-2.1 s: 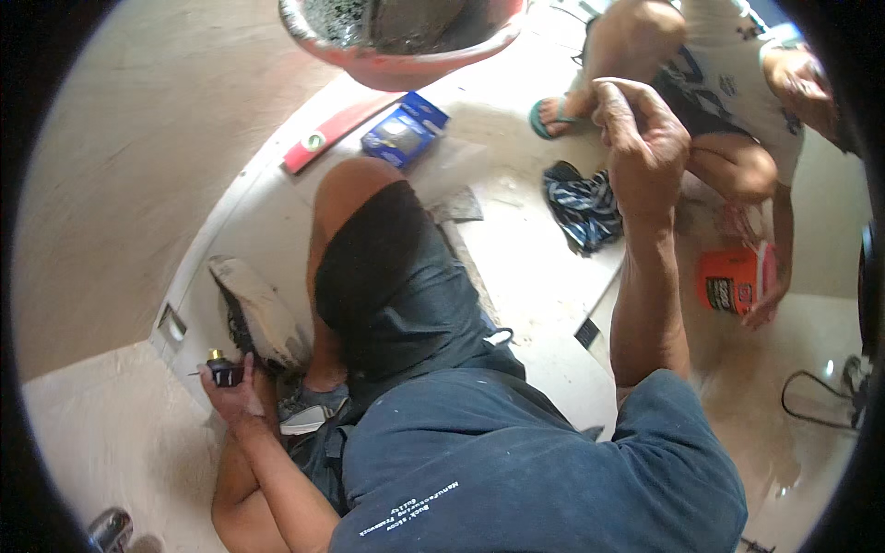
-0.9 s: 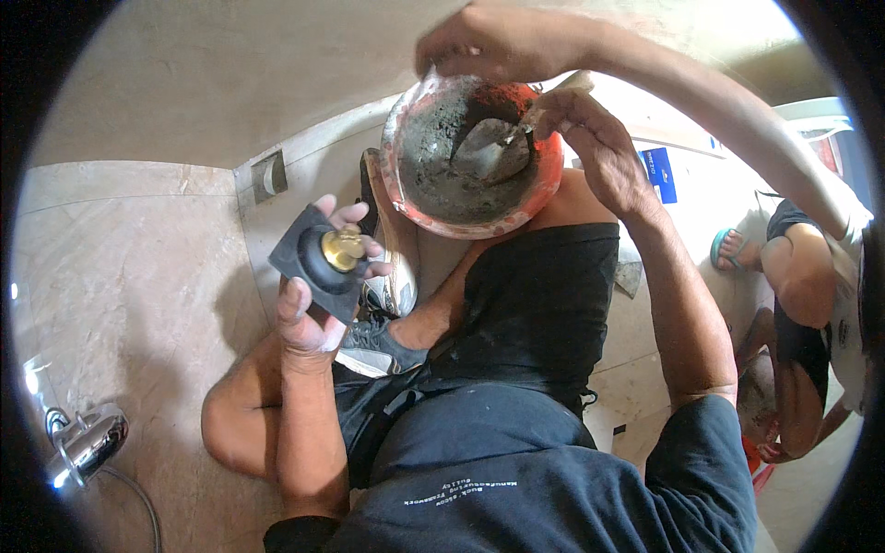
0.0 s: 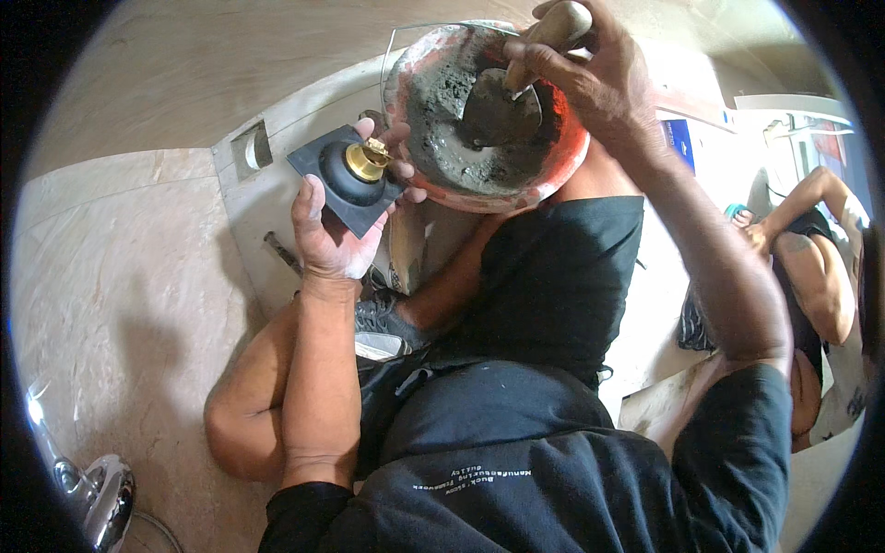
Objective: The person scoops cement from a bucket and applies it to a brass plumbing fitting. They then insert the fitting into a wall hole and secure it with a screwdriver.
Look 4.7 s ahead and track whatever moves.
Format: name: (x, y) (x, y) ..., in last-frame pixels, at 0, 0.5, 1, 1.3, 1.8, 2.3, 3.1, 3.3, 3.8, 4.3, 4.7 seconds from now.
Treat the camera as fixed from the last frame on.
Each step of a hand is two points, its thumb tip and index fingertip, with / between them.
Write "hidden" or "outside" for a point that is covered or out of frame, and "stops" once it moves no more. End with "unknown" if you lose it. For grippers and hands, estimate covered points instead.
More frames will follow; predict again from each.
metal trowel with wooden handle: (514, 94) (465, 71) (434, 71) (428, 66) (457, 41) (459, 54) (468, 68) (462, 68) (460, 58) (450, 99) (433, 59)
left hand: (302, 177)/(368, 123) (295, 174)/(367, 129) (302, 176)/(368, 132) (288, 174)/(367, 133) (306, 161)/(363, 122) (313, 171)/(374, 131) (308, 177)/(369, 133) (312, 176)/(374, 128) (307, 164)/(365, 120) (306, 168)/(380, 127) (329, 168)/(379, 139)
right hand: (522, 33)/(545, 28) outside/(504, 18) (469, 11)/(491, 29) (488, 12)/(508, 23) outside/(531, 6) (499, 19)/(510, 36) (494, 37)/(511, 58) (507, 43)/(524, 66) (543, 40)/(534, 62) (478, 60)/(499, 76) (487, 56)/(507, 51)

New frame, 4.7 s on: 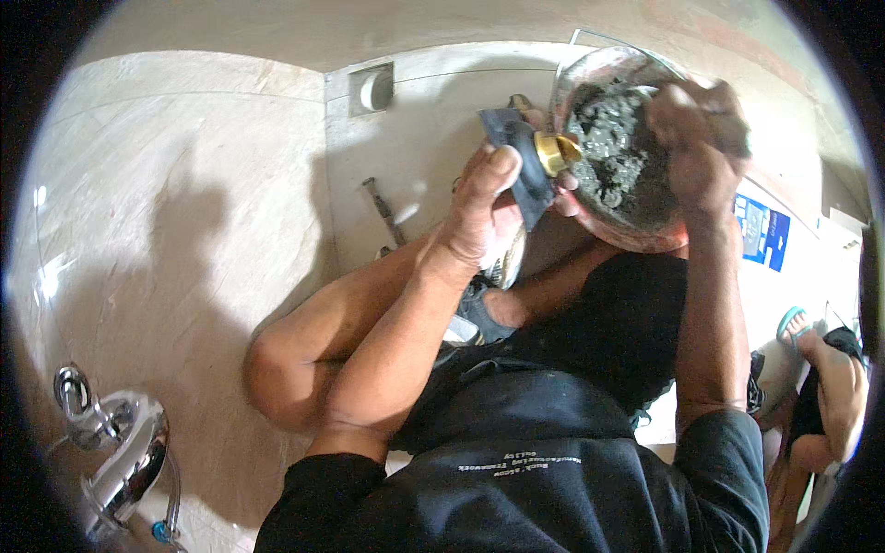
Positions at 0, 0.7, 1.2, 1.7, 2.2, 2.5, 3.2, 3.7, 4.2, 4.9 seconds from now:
black square drain fitting with brass valve: (531, 160) (521, 165) (524, 161) (525, 166) (523, 161) (525, 161) (532, 159) (526, 163) (524, 156) (497, 190)
metal trowel with wooden handle: (644, 94) (661, 110) (654, 145) (655, 143) (629, 104) (657, 122) (639, 166) (676, 143) (665, 136) (686, 174)
left hand: (501, 151)/(546, 136) (483, 155)/(540, 129) (488, 145)/(545, 119) (496, 146)/(541, 116) (486, 145)/(544, 123) (505, 144)/(542, 116) (518, 147)/(543, 115) (506, 156)/(540, 117) (498, 141)/(544, 121) (449, 173)/(514, 147)
right hand: (672, 103)/(691, 108) (698, 99)/(705, 121) (675, 127)/(699, 156) (689, 118)/(703, 144) (663, 99)/(678, 118) (692, 117)/(714, 130) (642, 159)/(667, 181) (730, 150)/(734, 175) (703, 164)/(708, 155) (710, 226)/(712, 232)

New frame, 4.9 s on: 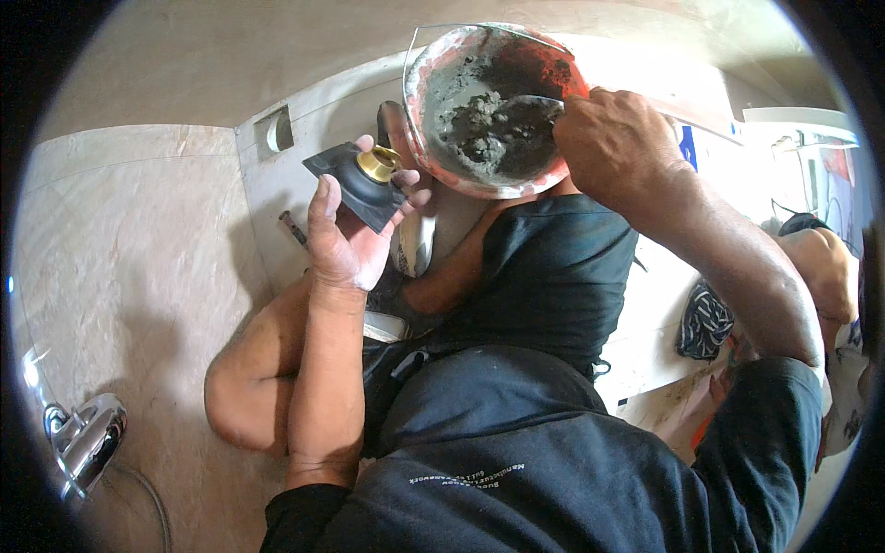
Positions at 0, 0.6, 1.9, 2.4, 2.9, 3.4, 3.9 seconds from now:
black square drain fitting with brass valve: (362, 180) (390, 179) (390, 171) (393, 168) (396, 168) (383, 158) (440, 134)
metal trowel with wooden handle: (539, 112) (508, 98) (518, 132) (516, 127) (517, 141) (591, 94) (580, 114)
left hand: (313, 174)/(375, 142) (358, 171)/(397, 140) (358, 162)/(402, 140) (370, 159)/(398, 141) (368, 158)/(398, 139) (314, 132)/(427, 116) (370, 79)/(481, 96)
right hand: (579, 149)/(586, 155) (553, 115)/(561, 121) (577, 145)/(579, 145) (572, 138)/(575, 137) (575, 150)/(578, 145) (617, 171)/(618, 169) (612, 177)/(611, 167)

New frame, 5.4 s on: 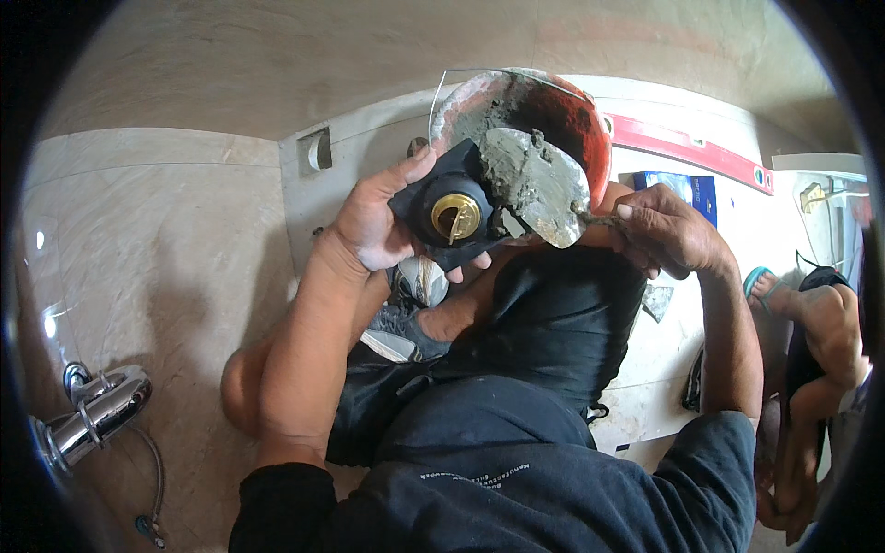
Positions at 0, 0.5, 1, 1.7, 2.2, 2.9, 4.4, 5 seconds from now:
black square drain fitting with brass valve: (451, 210) (448, 212) (439, 216) (460, 235) (449, 229) (439, 211) (404, 165) (418, 127)
metal trowel with wooden handle: (550, 198) (540, 196) (575, 131) (562, 175) (555, 147) (534, 206) (527, 142) (506, 173)
left hand: (422, 144)/(483, 175) (424, 150)/(475, 160) (414, 154)/(471, 179) (428, 138)/(497, 188) (409, 143)/(481, 206) (406, 141)/(465, 160) (349, 122)/(430, 140) (343, 109)/(403, 95)
right hand: (620, 204)/(625, 248) (611, 199)/(623, 239) (603, 203)/(606, 183) (614, 212)/(611, 192) (605, 188)/(605, 169) (602, 202)/(593, 242) (592, 155)/(599, 189) (569, 191)/(558, 233)

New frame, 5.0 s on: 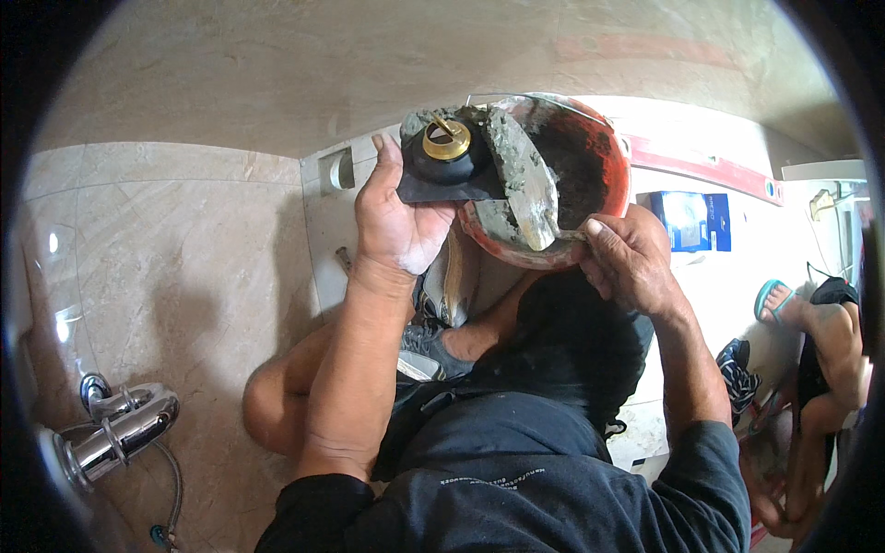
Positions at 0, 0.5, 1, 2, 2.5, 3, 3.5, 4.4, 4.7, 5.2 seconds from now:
black square drain fitting with brass valve: (448, 155) (408, 130) (434, 113) (431, 99) (412, 87) (422, 105) (437, 100) (408, 113) (421, 124) (412, 149)
metal trowel with wooden handle: (532, 200) (535, 220) (555, 150) (536, 141) (498, 188) (502, 161) (479, 193) (499, 192) (489, 193) (582, 107)
left hand: (374, 136)/(432, 122) (335, 127)/(397, 107) (355, 110)/(421, 87) (368, 112)/(430, 75) (376, 107)/(415, 75) (374, 124)/(427, 101) (396, 127)/(447, 103) (368, 137)/(410, 108) (383, 146)/(416, 117) (393, 201)/(448, 152)
right hand: (592, 218)/(582, 258) (596, 246)/(588, 279) (554, 242)/(563, 220) (490, 231)/(510, 211) (488, 256)/(499, 232) (569, 239)/(513, 251) (535, 261)/(491, 274) (554, 261)/(510, 277) (545, 255)/(507, 278) (485, 231)/(528, 199)

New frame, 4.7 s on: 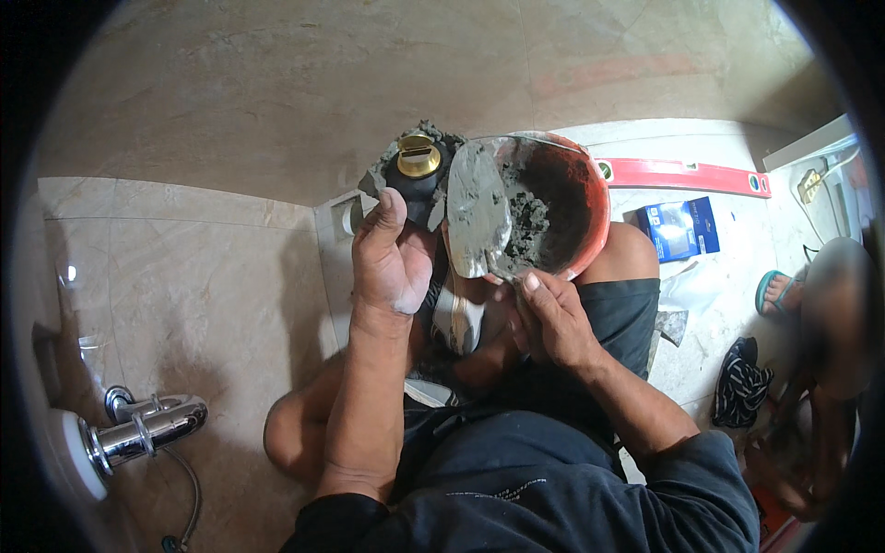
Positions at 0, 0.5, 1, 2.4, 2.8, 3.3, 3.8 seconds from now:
black square drain fitting with brass valve: (415, 170) (408, 191) (408, 196) (394, 265) (395, 252) (432, 186) (486, 153)
metal trowel with wooden handle: (478, 225) (541, 139) (552, 129) (535, 224) (536, 236) (580, 181) (594, 199)
left hand: (385, 191)/(411, 165) (395, 234)/(440, 192) (423, 253)/(461, 198) (318, 264)/(383, 224) (318, 255)/(382, 211) (357, 194)/(420, 146) (427, 149)/(481, 99)
right hand: (532, 274)/(502, 299) (472, 254)/(508, 225) (464, 248)/(505, 207) (588, 245)/(592, 247) (586, 231)/(598, 227) (602, 271)/(606, 248) (597, 266)/(610, 247)

